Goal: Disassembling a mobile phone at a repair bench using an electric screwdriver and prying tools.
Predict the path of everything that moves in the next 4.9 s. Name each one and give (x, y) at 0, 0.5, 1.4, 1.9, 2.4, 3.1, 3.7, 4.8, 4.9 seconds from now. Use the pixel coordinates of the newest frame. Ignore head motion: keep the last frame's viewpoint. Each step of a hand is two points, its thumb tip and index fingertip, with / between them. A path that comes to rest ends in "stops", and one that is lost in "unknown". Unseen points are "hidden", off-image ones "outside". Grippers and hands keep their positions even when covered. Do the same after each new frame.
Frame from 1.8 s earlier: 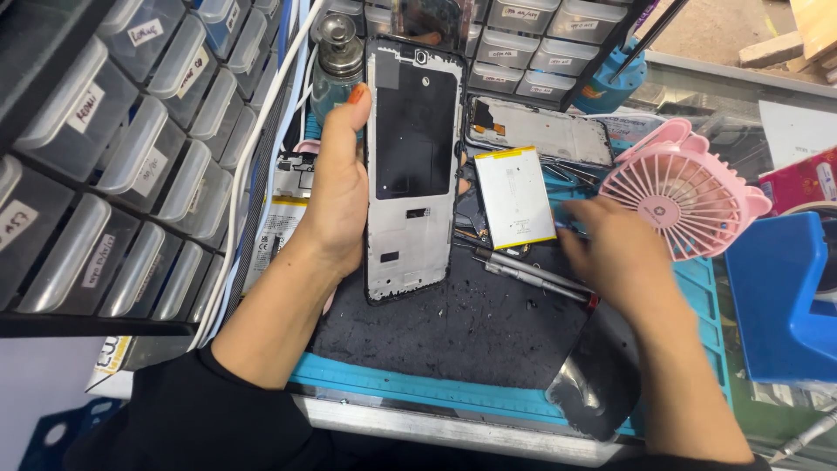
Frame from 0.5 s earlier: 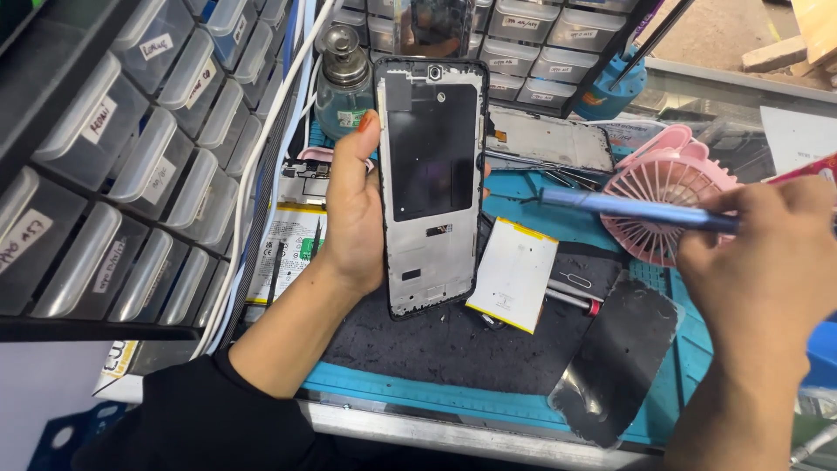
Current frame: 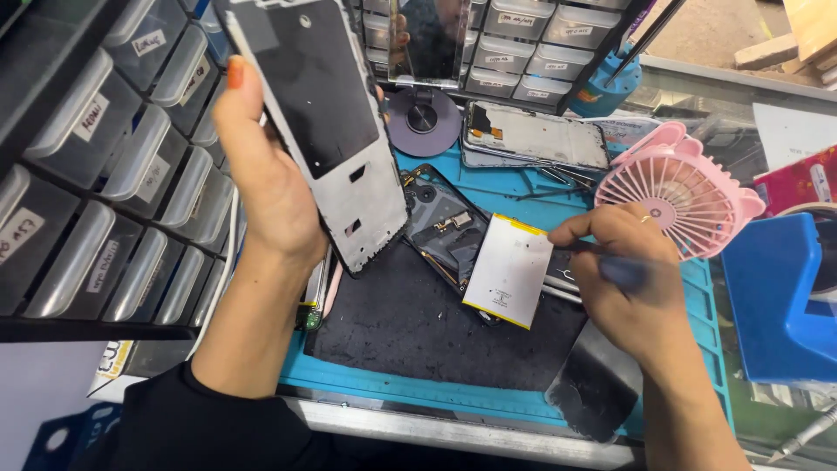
phone mid-frame with black and silver panel: (330, 133) (327, 134) (335, 140) (339, 142) (409, 183) (451, 218) (471, 232) (472, 241) (474, 242)
blue pen-shaped electric screwdriver: (615, 264) (450, 322) (499, 274) (505, 266) (500, 259) (642, 175) (617, 192) (693, 243) (698, 245)
white phone battery with yellow edges: (509, 271) (511, 263) (536, 230) (542, 207) (542, 208) (550, 209) stops
dark phone back housing: (445, 229) (445, 229) (461, 216) (466, 216) (426, 202) stops
left hand: (240, 64)/(310, 35) (241, 65)/(348, 59) (250, 72)/(349, 57) (254, 76)/(363, 70) (358, 110)/(445, 117) (406, 147)/(494, 178) (435, 170)/(508, 195) (483, 230)/(438, 250) (487, 234)/(428, 247)
right hand: (588, 263)/(559, 247) (480, 330)/(472, 285) (526, 289)/(522, 254) (529, 237)/(528, 233) (512, 266)/(516, 233) (639, 186)/(610, 163) (619, 200)/(606, 156) (628, 218)/(648, 215) (649, 208)/(630, 209)

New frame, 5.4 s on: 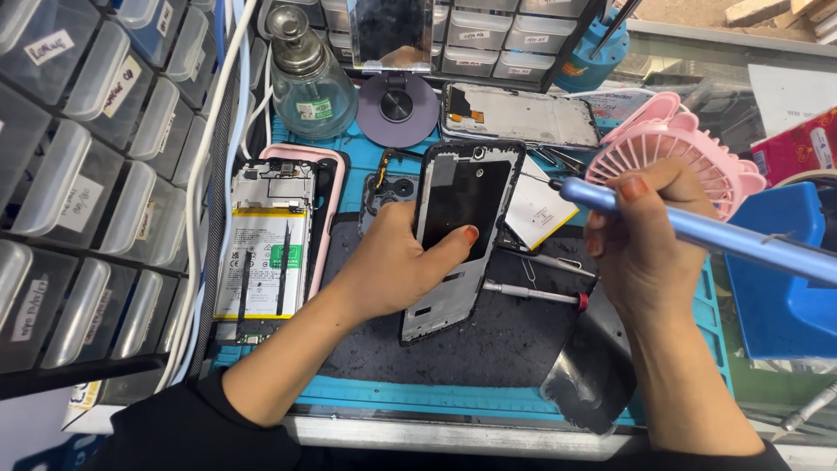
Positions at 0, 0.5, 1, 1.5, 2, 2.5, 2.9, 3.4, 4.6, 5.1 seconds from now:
phone mid-frame with black and silver panel: (456, 241) (456, 240) (462, 244) (463, 244) (466, 245) (514, 243) (532, 265) (369, 170) (444, 202) (452, 204)
blue pen-shaped electric screwdriver: (693, 229) (701, 226) (709, 227) (713, 231) (709, 242) (658, 275) (696, 299) (585, 307) (659, 287) (689, 281)
left hand: (471, 232)/(423, 256) (473, 231)/(418, 252) (480, 239)/(426, 260) (482, 241)/(435, 262) (482, 241)/(438, 264) (500, 282)/(492, 288) (513, 297)/(538, 251) (391, 157)/(378, 186) (469, 196)/(457, 213) (474, 199)/(465, 211)
right hand: (629, 182)/(632, 201) (647, 180)/(632, 193) (658, 179)/(653, 200) (663, 184)/(650, 196) (661, 196)/(646, 199) (573, 223)/(640, 208) (598, 230)/(674, 225) (504, 265)/(512, 236) (583, 254)/(616, 230) (615, 245)/(651, 222)

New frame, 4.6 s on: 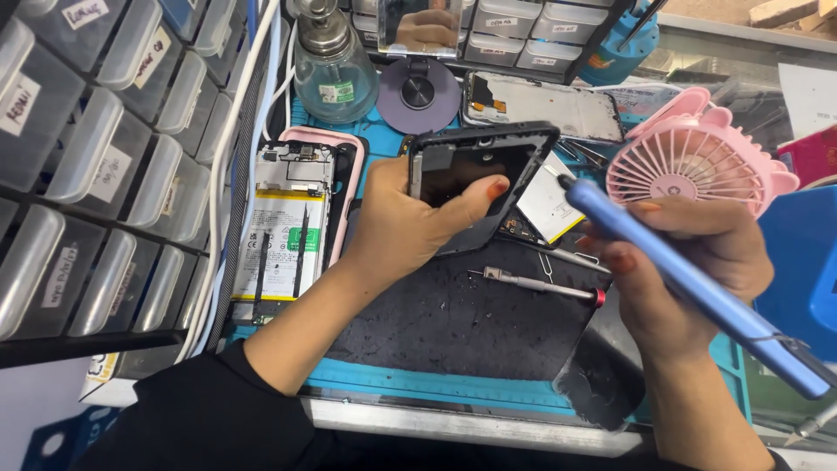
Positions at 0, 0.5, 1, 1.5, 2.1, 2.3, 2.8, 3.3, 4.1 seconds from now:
blue pen-shaped electric screwdriver: (691, 281) (724, 276) (718, 262) (747, 228) (751, 226) (747, 226) (749, 227) (739, 224) (731, 244)
left hand: (499, 182)/(485, 199) (504, 185)/(493, 198) (499, 194)/(494, 184) (499, 195)/(479, 202) (499, 198)/(474, 210) (499, 197)/(474, 211) (500, 196)/(477, 210) (497, 194)/(476, 210) (498, 193)/(485, 204)
right hand: (613, 245)/(647, 223) (648, 236)/(685, 215) (627, 216)/(662, 197) (693, 203)/(676, 185) (697, 198)/(672, 187) (682, 192)/(664, 189) (677, 190)/(659, 191) (669, 190)/(656, 191) (665, 209)/(659, 203)

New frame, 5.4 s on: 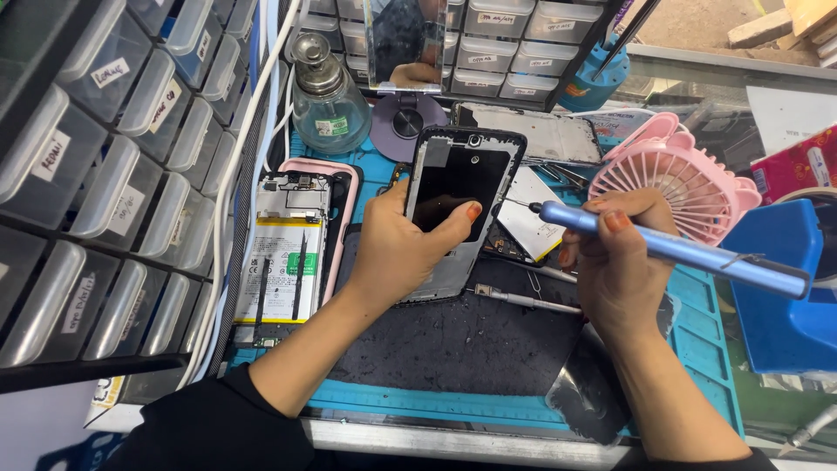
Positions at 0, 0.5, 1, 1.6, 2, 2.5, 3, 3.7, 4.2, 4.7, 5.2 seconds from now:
blue pen-shaped electric screwdriver: (670, 247) (675, 245) (674, 244) (671, 247) (668, 246) (667, 246) (671, 247) (669, 271) (669, 278) (666, 280) (662, 279)
right hand: (609, 218)/(605, 220) (615, 216)/(610, 219) (611, 216)/(604, 219) (606, 219)/(599, 222) (601, 219)/(594, 225) (599, 219)/(593, 225) (613, 217)/(607, 219) (609, 232)/(611, 231) (610, 236)/(618, 234) (606, 233)/(604, 233) (599, 232)/(604, 232)

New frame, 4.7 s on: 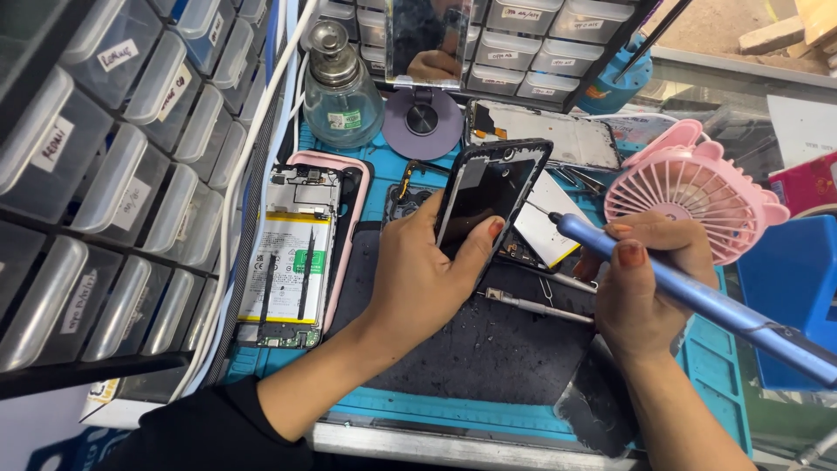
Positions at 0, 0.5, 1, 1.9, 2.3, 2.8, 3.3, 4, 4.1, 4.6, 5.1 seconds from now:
blue pen-shaped electric screwdriver: (691, 294) (688, 294) (691, 296) (687, 292) (687, 292) (688, 291) (680, 290) (673, 291) (674, 289) (673, 291) (667, 287)
left hand: (497, 226)/(487, 209) (496, 226)/(487, 203) (498, 226)/(489, 203) (494, 220)/(483, 199) (492, 219)/(484, 197) (492, 218)/(484, 196) (490, 216)/(482, 198) (486, 214)/(477, 207) stops
right hand: (630, 243)/(625, 242) (624, 242)/(626, 242) (634, 247)/(631, 245) (629, 242)/(625, 241) (625, 242)/(624, 243) (623, 242)/(621, 244) (613, 240)/(615, 238) (606, 240)/(613, 249) (602, 241)/(610, 253) (600, 244)/(604, 249) (593, 241)/(599, 250)

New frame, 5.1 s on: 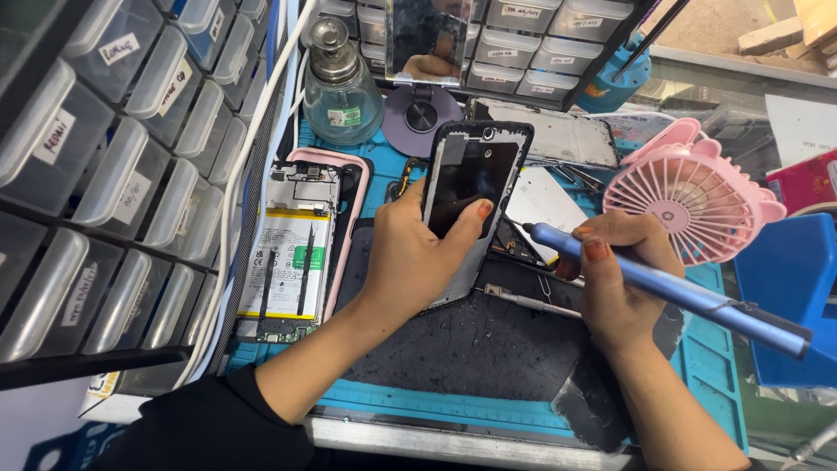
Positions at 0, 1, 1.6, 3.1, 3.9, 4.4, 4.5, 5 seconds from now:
phone mid-frame with black and silver panel: (469, 209) (449, 218) (447, 229) (443, 214) (470, 223) (360, 168) (363, 168) (355, 169)
blue pen-shaped electric screwdriver: (664, 284) (638, 301) (561, 360) (535, 352) (535, 344) (530, 332) (530, 331) (544, 323)
left hand: (483, 207)/(473, 199) (455, 172)/(431, 182) (431, 188)/(461, 189) (409, 229)/(439, 204) (453, 314)/(472, 167) (285, 166)/(370, 102) (289, 166)/(370, 97) (265, 133)/(371, 84)
right hand: (592, 238)/(598, 248) (606, 260)/(608, 226) (502, 386)/(533, 321) (465, 333)/(497, 325) (483, 328)/(528, 314) (475, 313)/(510, 293) (474, 312)/(510, 286) (487, 302)/(512, 273)

